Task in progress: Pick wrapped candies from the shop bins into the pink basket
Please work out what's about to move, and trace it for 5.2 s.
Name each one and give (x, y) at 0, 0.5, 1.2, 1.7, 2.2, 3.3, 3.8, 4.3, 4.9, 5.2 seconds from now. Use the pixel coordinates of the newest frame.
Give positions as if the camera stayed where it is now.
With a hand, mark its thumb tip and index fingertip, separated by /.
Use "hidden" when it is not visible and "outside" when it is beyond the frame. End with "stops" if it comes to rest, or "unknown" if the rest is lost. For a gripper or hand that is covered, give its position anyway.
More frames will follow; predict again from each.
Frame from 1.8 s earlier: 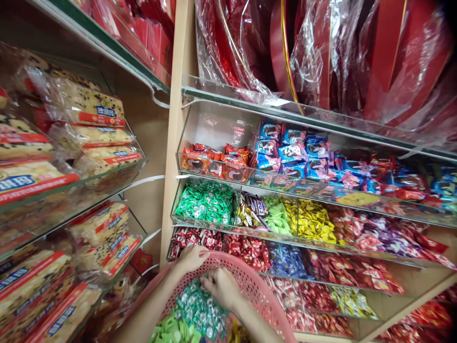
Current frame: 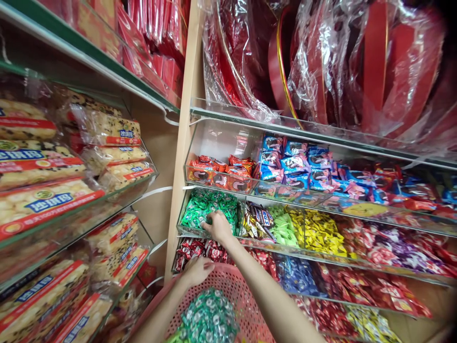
pink plastic basket: (211, 316) (212, 318) (214, 329) outside outside (212, 323) (212, 314) (212, 322) (219, 332) (218, 340)
green and white wrapped candy: hidden (204, 222) (216, 238) (222, 287) (221, 291) hidden hidden hidden hidden hidden
green and white wrapped candy: hidden hidden hidden hidden hidden hidden hidden (212, 207) (234, 275) (227, 301)
right hand: (203, 224)/(206, 219) (204, 225)/(205, 219) (216, 238)/(217, 234) (222, 287)/(227, 284) (226, 292)/(225, 289) (218, 259)/(219, 266) (214, 206)/(217, 206) (215, 211)/(215, 206) (233, 279)/(230, 272) (228, 307)/(222, 296)

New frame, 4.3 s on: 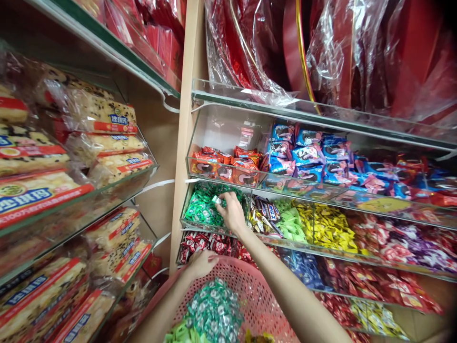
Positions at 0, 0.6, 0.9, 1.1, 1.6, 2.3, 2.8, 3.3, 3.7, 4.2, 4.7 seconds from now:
pink plastic basket: (216, 313) (224, 323) (222, 330) (222, 340) (224, 319) outside outside outside outside (249, 341) outside
green and white wrapped candy: (216, 200) (239, 269) (232, 294) (228, 293) hidden hidden hidden hidden hidden hidden hidden
left hand: (217, 258)/(216, 262) (219, 258)/(217, 264) (219, 258)/(216, 264) (219, 258)/(216, 265) (223, 259)/(219, 265) (238, 289)/(232, 291) (241, 322)/(236, 326) (262, 282)/(260, 287) (223, 199)/(223, 197) (232, 194)/(234, 190) (228, 216)/(228, 208)
right hand: (219, 205)/(219, 199) (239, 274)/(235, 266) (233, 299)/(227, 288) (228, 300)/(223, 289) (238, 283)/(233, 276) (278, 316)/(281, 311) outside (312, 327)/(310, 323) (314, 303)/(310, 298) (288, 284)/(286, 282) (287, 278)/(287, 278)

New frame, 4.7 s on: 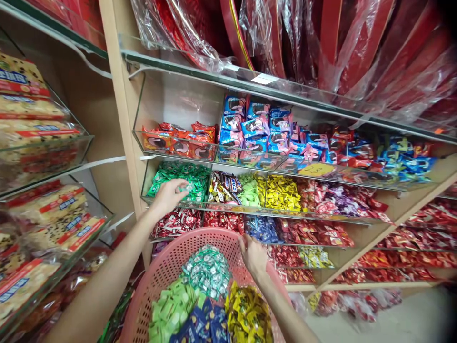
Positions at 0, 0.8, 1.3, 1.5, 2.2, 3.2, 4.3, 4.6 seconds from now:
pink plastic basket: (207, 297) (214, 291) (218, 281) (215, 278) (214, 278) (211, 298) (213, 299) (212, 295)
green and white wrapped candy: hidden hidden hidden hidden hidden (211, 236) (210, 248) hidden
left hand: (188, 192)/(189, 185) (202, 247)/(206, 248) (208, 254)/(211, 255) (209, 226)/(208, 230) (204, 174)/(208, 172) (211, 236)/(208, 238) (204, 246)/(205, 250) (199, 248)/(202, 251)
right hand: (242, 238)/(244, 238) (246, 238)/(248, 239) (247, 240)/(249, 241) (249, 243)/(251, 244) (254, 255)/(256, 256) (245, 240)/(248, 241) stops

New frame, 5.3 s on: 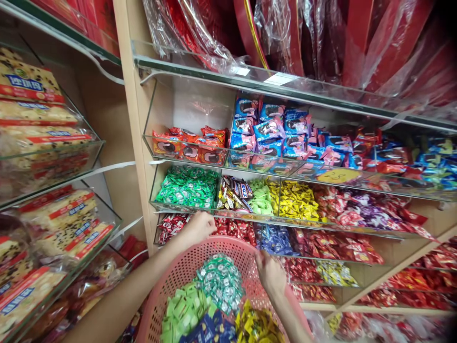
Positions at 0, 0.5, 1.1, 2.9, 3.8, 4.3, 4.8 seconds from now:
pink plastic basket: (221, 302) (221, 302) (222, 305) (221, 287) stops
left hand: (215, 226)/(213, 233) (208, 193)/(212, 192) (202, 188)/(201, 188) unknown

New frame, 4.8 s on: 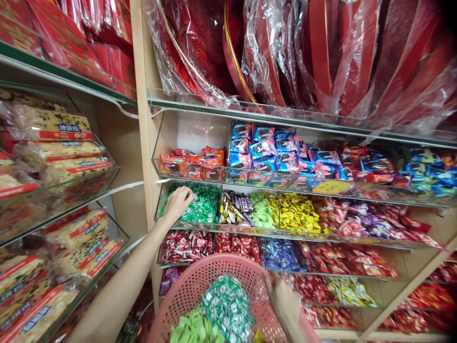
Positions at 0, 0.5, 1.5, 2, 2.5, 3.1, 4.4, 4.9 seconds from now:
pink plastic basket: (228, 311) (227, 329) (227, 335) (227, 336) (228, 323) (227, 311) (228, 320) (228, 330)
green and white wrapped candy: hidden hidden hidden hidden hidden hidden (204, 216) (228, 269)
left hand: (192, 195)/(193, 197) (212, 220)/(209, 225) (223, 273)/(218, 277) unknown

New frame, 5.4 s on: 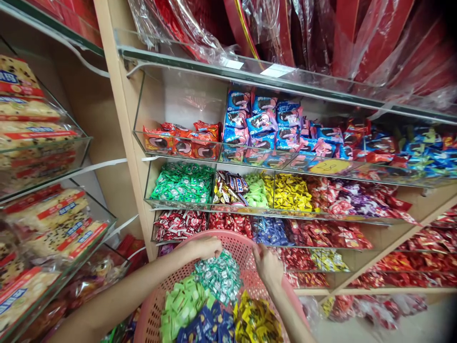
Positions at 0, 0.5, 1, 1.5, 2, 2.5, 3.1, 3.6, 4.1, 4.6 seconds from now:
pink plastic basket: (218, 298) (220, 293) (219, 285) (218, 282) (219, 281) (219, 286) (220, 292) (218, 290) (219, 287) (218, 281)
green and white wrapped candy: hidden hidden hidden hidden hidden (201, 196) (218, 256) hidden hidden hidden

